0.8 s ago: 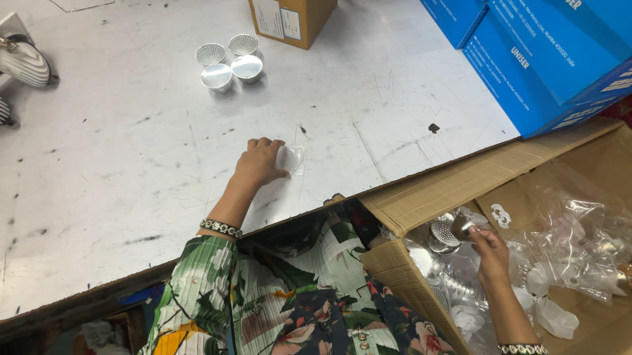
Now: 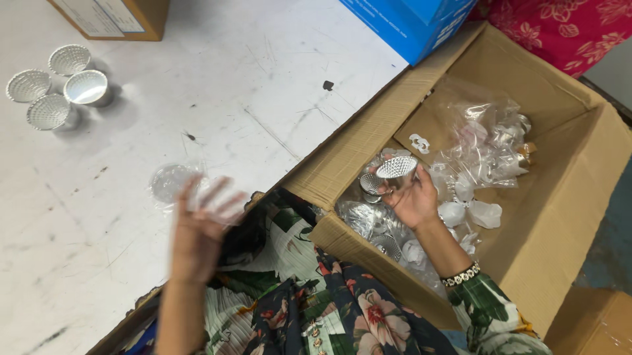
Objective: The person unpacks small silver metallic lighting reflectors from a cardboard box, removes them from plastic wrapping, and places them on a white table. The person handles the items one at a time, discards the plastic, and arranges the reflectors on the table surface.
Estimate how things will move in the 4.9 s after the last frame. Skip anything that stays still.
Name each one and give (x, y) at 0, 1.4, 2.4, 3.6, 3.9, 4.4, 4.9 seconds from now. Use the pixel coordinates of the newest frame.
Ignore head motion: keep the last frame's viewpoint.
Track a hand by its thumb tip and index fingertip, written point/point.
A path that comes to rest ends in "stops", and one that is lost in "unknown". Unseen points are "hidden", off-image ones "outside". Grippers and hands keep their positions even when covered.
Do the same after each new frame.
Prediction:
silver dimpled reflector cup: (397, 170) (339, 212) (363, 204) (327, 219) (327, 221) (326, 221) (321, 229)
left hand: (206, 204)/(198, 174) (325, 249)/(317, 207) (322, 243)/(312, 226) (330, 251)/(319, 210) (330, 253)/(320, 213) (331, 252)/(320, 212) (328, 256)/(317, 219)
right hand: (419, 163)/(389, 157) (356, 217)/(337, 189) (383, 185)/(346, 191) (338, 227)/(324, 200) (339, 228)/(325, 201) (337, 228)/(324, 202) (332, 235)/(316, 206)

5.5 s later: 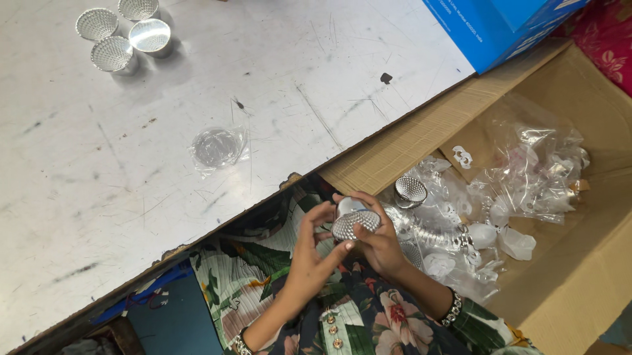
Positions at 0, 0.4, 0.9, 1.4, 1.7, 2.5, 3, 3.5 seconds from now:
silver dimpled reflector cup: (354, 221) (361, 231) (365, 229) (351, 223) (348, 230) (292, 169) (134, 88) hidden
left hand: (353, 244)/(329, 204) (354, 246)/(349, 211) (363, 248)/(352, 213) (366, 237)/(362, 216) (350, 223)/(348, 206) (296, 192)/(268, 146) (165, 87)/(103, 70) (174, 150)/(142, 132)
right hand: (355, 227)/(352, 198) (362, 244)/(362, 228) (377, 238)/(375, 227) (378, 233)/(367, 213) (366, 237)/(360, 206) (351, 228)/(341, 202) (416, 202)/(407, 196) (415, 206)/(443, 173)

